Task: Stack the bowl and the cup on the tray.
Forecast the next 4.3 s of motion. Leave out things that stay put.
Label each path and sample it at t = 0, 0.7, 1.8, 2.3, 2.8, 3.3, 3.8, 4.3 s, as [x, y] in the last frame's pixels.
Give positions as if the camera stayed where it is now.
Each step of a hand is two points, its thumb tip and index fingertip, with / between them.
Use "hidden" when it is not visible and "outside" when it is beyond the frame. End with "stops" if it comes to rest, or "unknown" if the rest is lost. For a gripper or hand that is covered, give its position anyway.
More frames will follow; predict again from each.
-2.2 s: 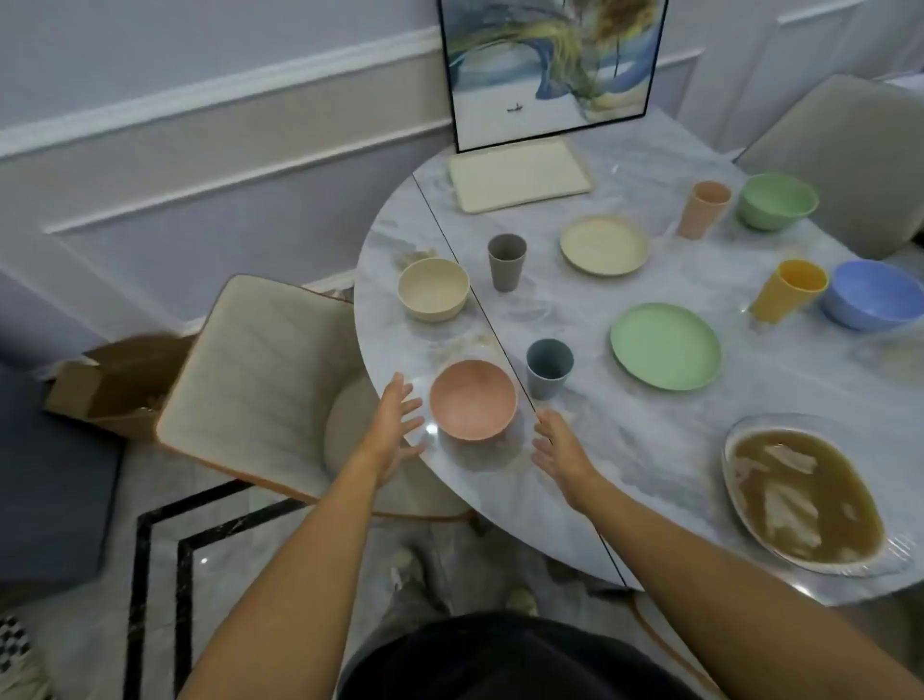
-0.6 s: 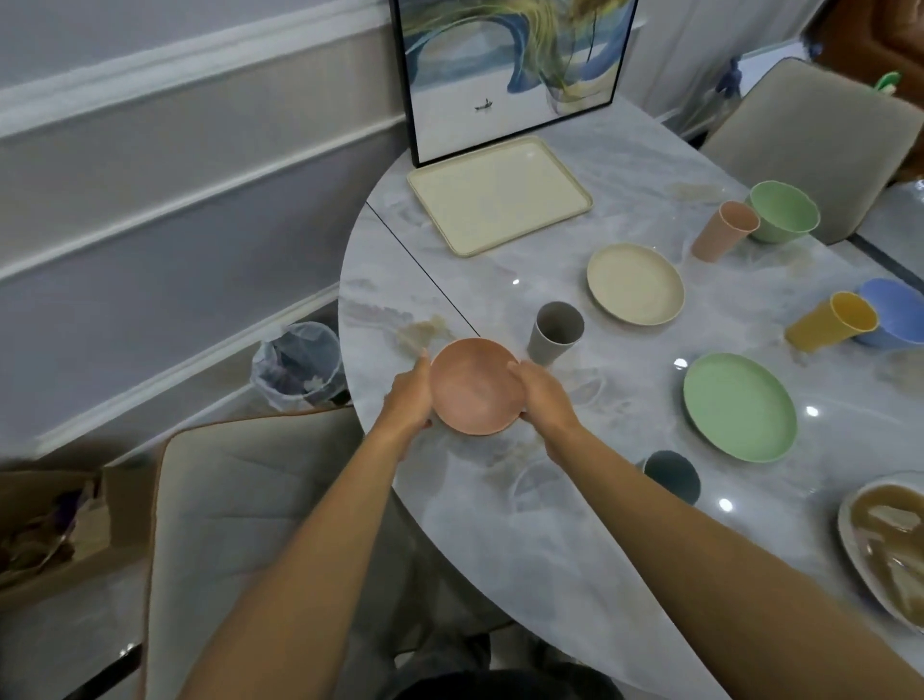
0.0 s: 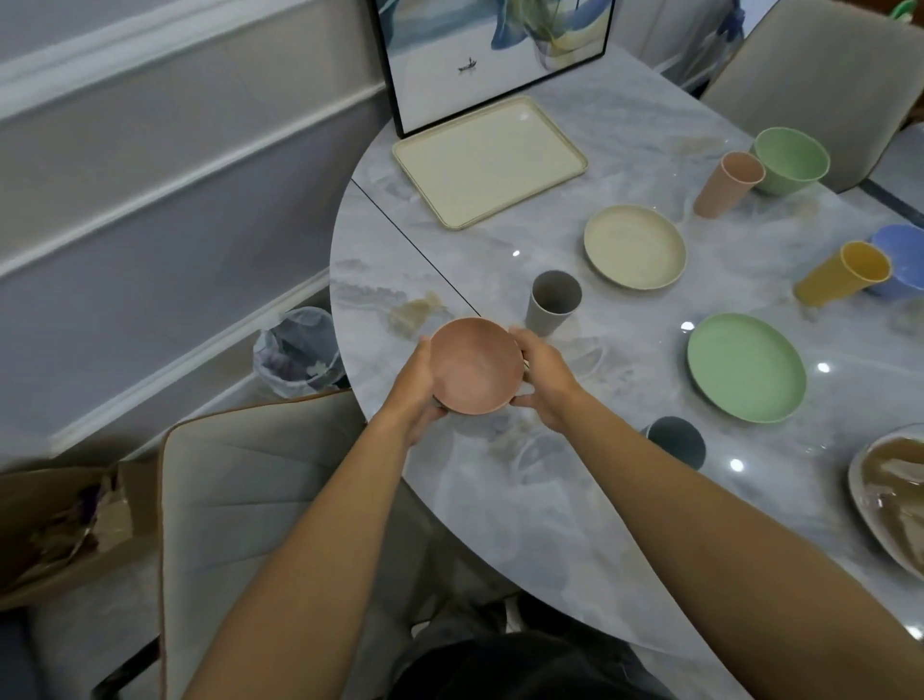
pink bowl: [476, 365] [489, 363] [489, 363] [489, 363] [483, 371] [452, 312] [401, 154] [436, 132]
blue-gray cup: [674, 443] [674, 443] [574, 258] [546, 293] [553, 292] [538, 226] [488, 152] [473, 157]
gray cup: [553, 302] [553, 302] [553, 302] [553, 302] [548, 316] [525, 247] [482, 181] [475, 188]
left hand: [429, 337]/[453, 349] [489, 363]/[444, 324] [523, 414]/[498, 312] [524, 412]/[494, 312] [477, 365]/[431, 323] [421, 329]/[424, 305] [383, 192]/[369, 166] [414, 156]/[407, 141]
right hand: [506, 329]/[493, 340] [611, 382]/[615, 353] [567, 278]/[566, 222] [538, 322]/[536, 276] [543, 323]/[543, 263] [529, 255]/[535, 205] [484, 186]/[485, 131] [472, 187]/[470, 141]

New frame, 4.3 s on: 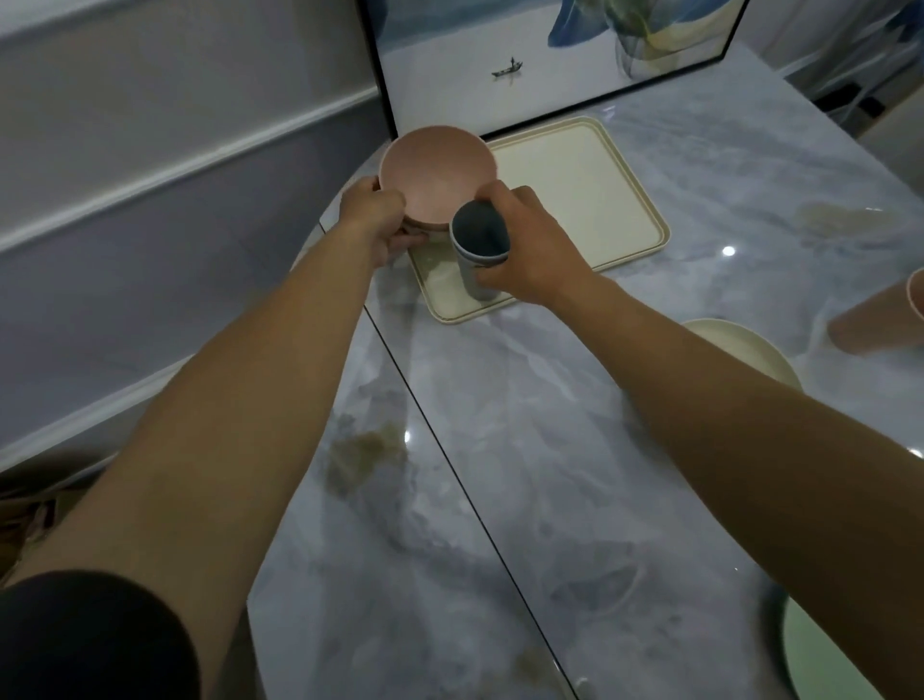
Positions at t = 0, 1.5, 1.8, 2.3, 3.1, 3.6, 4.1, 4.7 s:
pink bowl: [437, 175] [452, 163] stops
green plate: [830, 657] [830, 657] [918, 691] [880, 586] [760, 414] [739, 403] [726, 405] [685, 280]
beige plate: [744, 355] [744, 355] [744, 355] [744, 355] hidden hidden [693, 476] [653, 342]
left hand: [398, 212]/[395, 183] [809, 587]/[772, 578] [876, 626]/[885, 658] [829, 530]/[806, 536] [705, 362]/[693, 394] [681, 358]/[665, 376] [669, 359]/[692, 394] [671, 468]/[638, 337]
right hand: [472, 279]/[479, 206] outside outside outside outside/[828, 394] [875, 372]/[798, 384] [797, 419]/[790, 402] [736, 330]/[752, 312]

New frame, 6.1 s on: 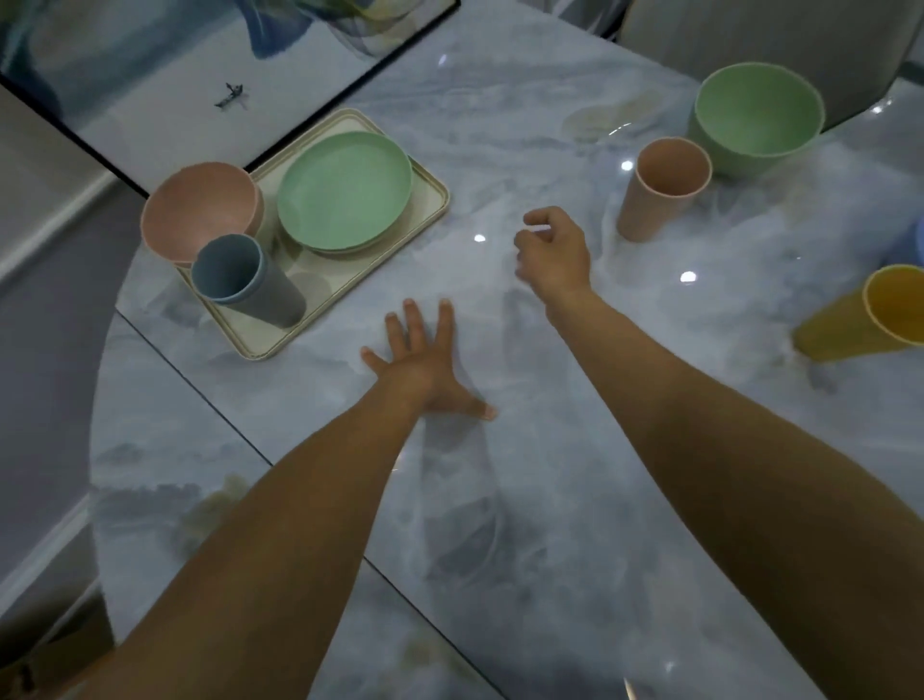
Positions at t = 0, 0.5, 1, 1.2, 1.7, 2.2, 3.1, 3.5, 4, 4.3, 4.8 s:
yellow cup: [863, 315] [863, 315] [853, 299] [834, 240] [704, 114] [644, 178] [465, 226] [178, 183] [212, 259] [216, 252] [216, 252]
pink cup: [663, 189] [663, 189] [663, 189] [663, 189] [663, 189] [663, 189] [444, 275] [187, 252] [221, 269] [236, 277] [236, 277]
left hand: [495, 418]/[440, 300] [493, 416]/[476, 287] [554, 422]/[501, 295] [553, 425]/[502, 295] [549, 423]/[503, 295] [547, 421]/[499, 294] [358, 441]/[296, 375] [353, 441]/[294, 368] [351, 438]/[292, 366] [353, 438]/[293, 366] [367, 427]/[295, 368]
right hand: [522, 238]/[522, 225] [767, 253]/[795, 217] [831, 291]/[916, 257] [818, 235]/[900, 188] [680, 132]/[735, 54] [613, 209]/[654, 148] [433, 277]/[450, 206] [144, 242]/[140, 156] [198, 311]/[182, 243] [208, 325]/[187, 196] [488, 338]/[527, 279]

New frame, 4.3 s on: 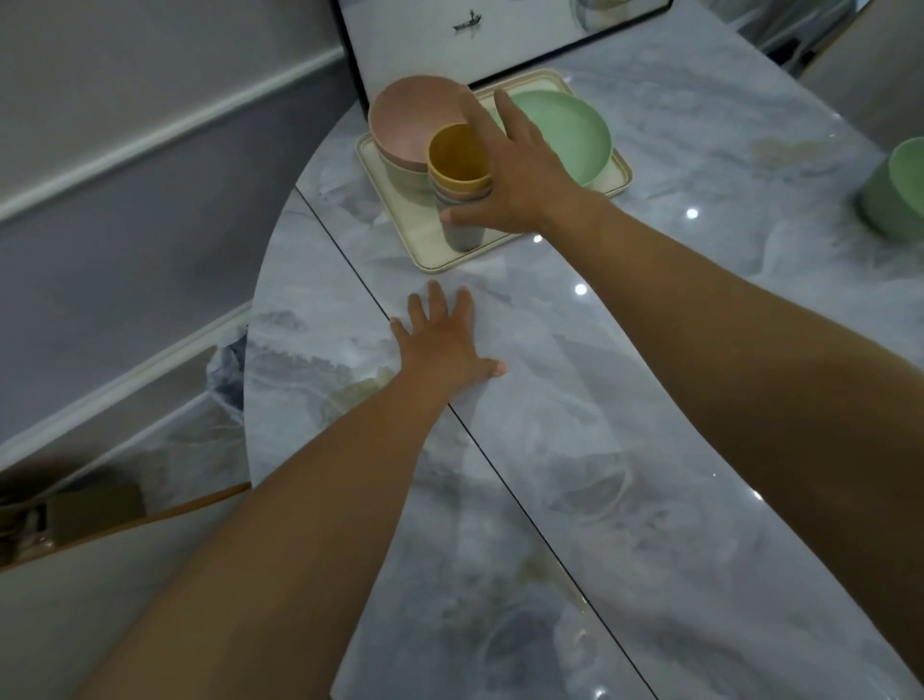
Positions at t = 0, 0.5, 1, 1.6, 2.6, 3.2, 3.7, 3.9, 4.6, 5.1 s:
blue bowl: outside outside outside outside [921, 169] [908, 160] [833, 107] [755, 66] [443, 7] [415, 83]
green bowl: [897, 191] [897, 191] [897, 191] [897, 191] [897, 191] [856, 199] [769, 155] [694, 126] [400, 74] [378, 136]
left hand: [505, 366]/[460, 286] [522, 359]/[462, 288] [780, 417]/[731, 316] [805, 415]/[743, 317] [801, 412]/[745, 316] [798, 409]/[743, 314] [699, 358]/[655, 304] [571, 324]/[529, 288] [372, 319]/[326, 267] [370, 315]/[326, 265]
right hand: [444, 218]/[469, 95] [681, 307]/[723, 266] outside outside outside outside/[915, 201] [815, 191]/[823, 179] [736, 162]/[745, 146] [440, 92]/[444, 78] [412, 131]/[402, 123]

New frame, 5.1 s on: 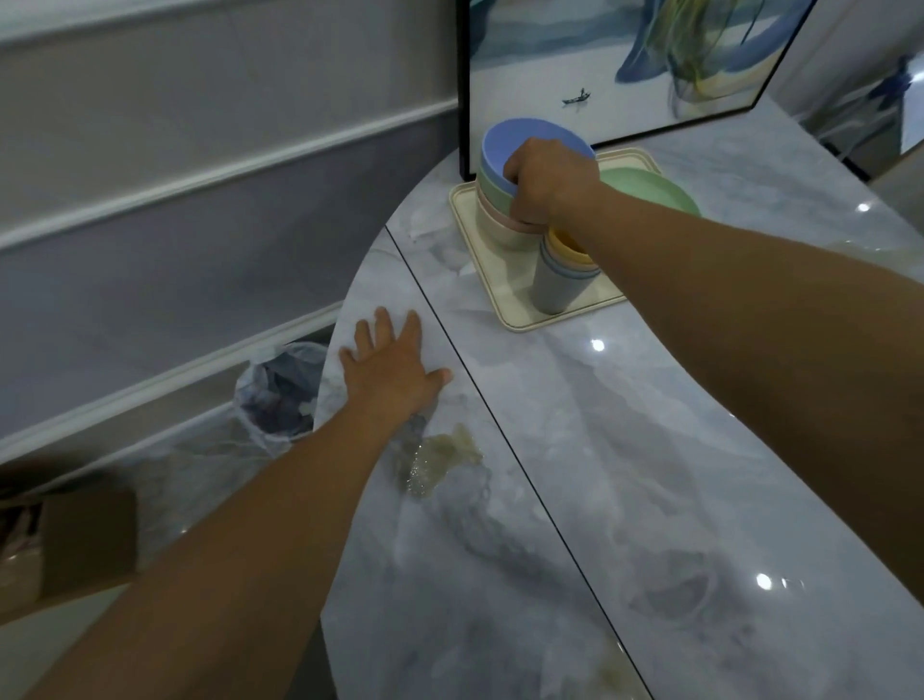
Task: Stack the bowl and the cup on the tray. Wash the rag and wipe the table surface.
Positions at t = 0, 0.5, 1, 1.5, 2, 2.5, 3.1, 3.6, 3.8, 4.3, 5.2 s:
blue bowl: [531, 149] [553, 159] stops
green bowl: [495, 195] [517, 205] [517, 205] hidden hidden hidden hidden hidden hidden hidden hidden
left hand: [449, 366]/[409, 308] [451, 369]/[411, 312] [497, 413]/[478, 367] [831, 693]/[814, 627] outside outside outside outside outside outside outside
right hand: [528, 194]/[526, 188] [605, 217]/[612, 193] [864, 508]/[863, 473] outside outside outside outside outside outside outside outside

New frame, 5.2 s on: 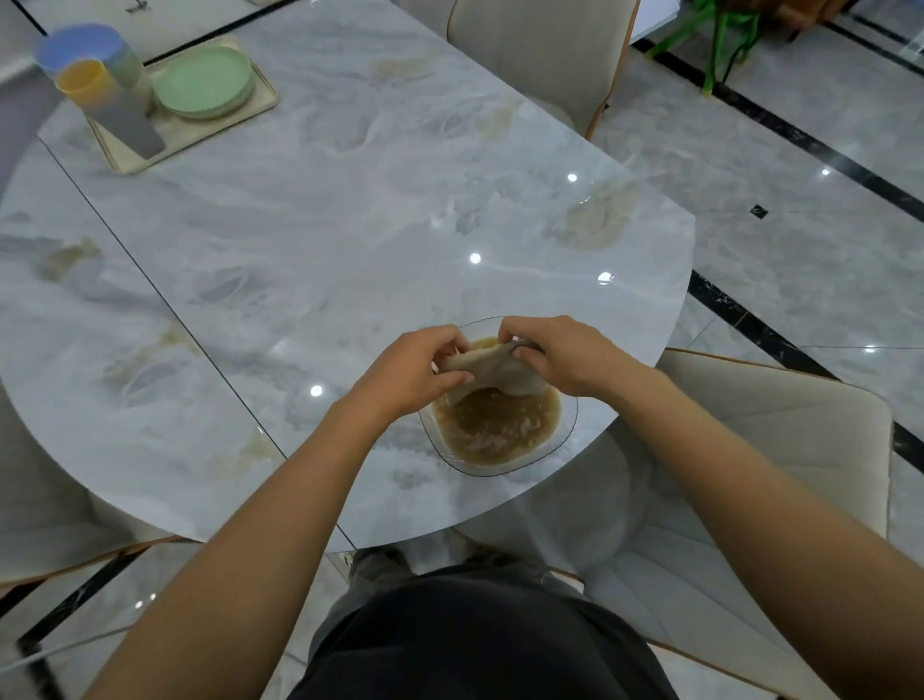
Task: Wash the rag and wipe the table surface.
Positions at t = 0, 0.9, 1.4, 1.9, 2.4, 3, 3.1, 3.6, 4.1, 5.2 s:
beige rag: [494, 368] [492, 386] [498, 386] [501, 377] [494, 386] [508, 382] [514, 379] [498, 380] [494, 366] [489, 386]
left hand: [469, 377]/[466, 359] [467, 393]/[468, 388] [474, 379]/[461, 383] [466, 339]/[456, 356] [492, 339]/[481, 364] [491, 364]/[489, 370] [499, 363]/[496, 371] [461, 370]/[454, 375] [466, 382]/[477, 370] [487, 351]/[502, 357]
right hand: [520, 344]/[508, 348] [518, 382]/[504, 380] [530, 372]/[516, 367] [516, 336]/[515, 337] [516, 313]/[482, 354] [499, 422]/[507, 350] [488, 416]/[496, 360] [523, 393]/[504, 359] [510, 380]/[513, 339] [539, 354]/[534, 354]

